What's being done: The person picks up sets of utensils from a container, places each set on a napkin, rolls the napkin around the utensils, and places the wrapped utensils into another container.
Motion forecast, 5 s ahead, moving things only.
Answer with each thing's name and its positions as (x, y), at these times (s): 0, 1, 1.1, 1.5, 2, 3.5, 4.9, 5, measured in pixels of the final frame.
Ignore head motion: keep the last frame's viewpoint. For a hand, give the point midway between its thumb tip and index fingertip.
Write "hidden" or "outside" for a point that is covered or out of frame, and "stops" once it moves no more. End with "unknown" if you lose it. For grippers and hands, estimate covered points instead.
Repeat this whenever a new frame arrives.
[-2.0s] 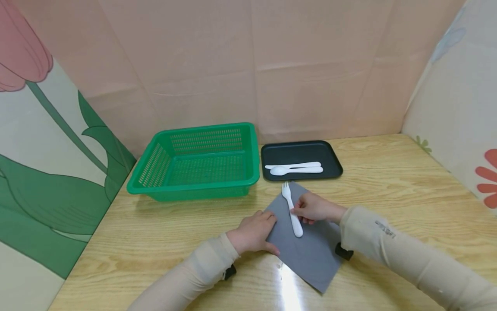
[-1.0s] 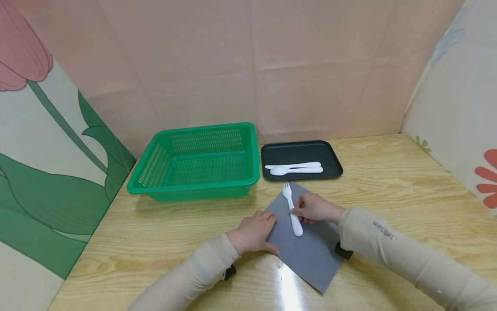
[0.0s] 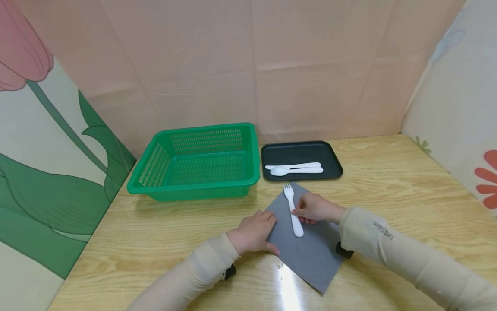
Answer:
right hand: (305, 216) (305, 213) (305, 211) (310, 202) (311, 194) (322, 170) (318, 171) (318, 171)

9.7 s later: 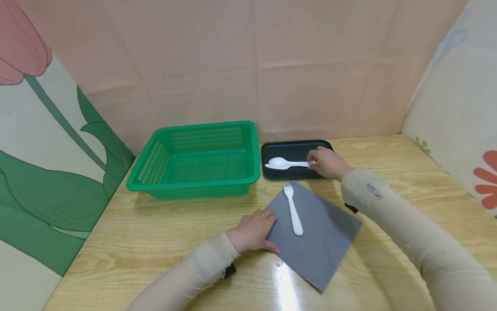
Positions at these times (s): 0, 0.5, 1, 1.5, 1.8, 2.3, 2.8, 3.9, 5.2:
white plastic spoon: (296, 163) (296, 163) (298, 164) (298, 164) (299, 165) (299, 167) (297, 170) (300, 173) (300, 176)
right hand: (318, 165) (319, 165) (321, 167) (322, 168) (323, 169) (324, 172) (322, 176) (324, 180) (324, 186)

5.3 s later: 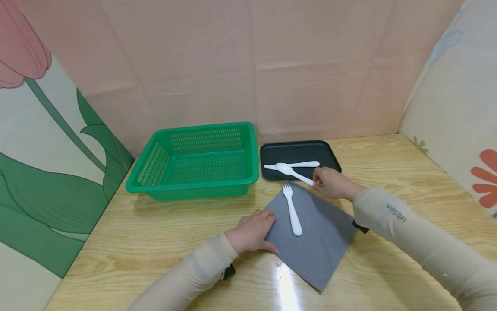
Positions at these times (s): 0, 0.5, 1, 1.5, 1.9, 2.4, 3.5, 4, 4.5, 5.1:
white plastic spoon: (299, 176) (300, 179) (300, 182) (303, 184) (303, 186) (304, 188) (304, 192) (305, 194) (305, 197) (304, 199)
right hand: (323, 186) (323, 188) (322, 191) (322, 193) (321, 195) (321, 197) (320, 202) (319, 204) (319, 208) (317, 211)

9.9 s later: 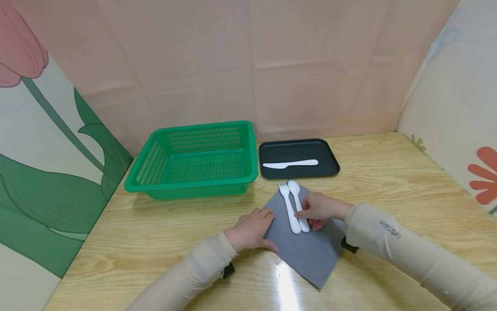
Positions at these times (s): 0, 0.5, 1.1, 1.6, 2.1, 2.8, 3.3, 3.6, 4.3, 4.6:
right hand: (310, 216) (309, 215) (310, 215) (310, 216) (310, 214) (310, 208) (312, 202) (313, 198) (318, 185) (320, 177)

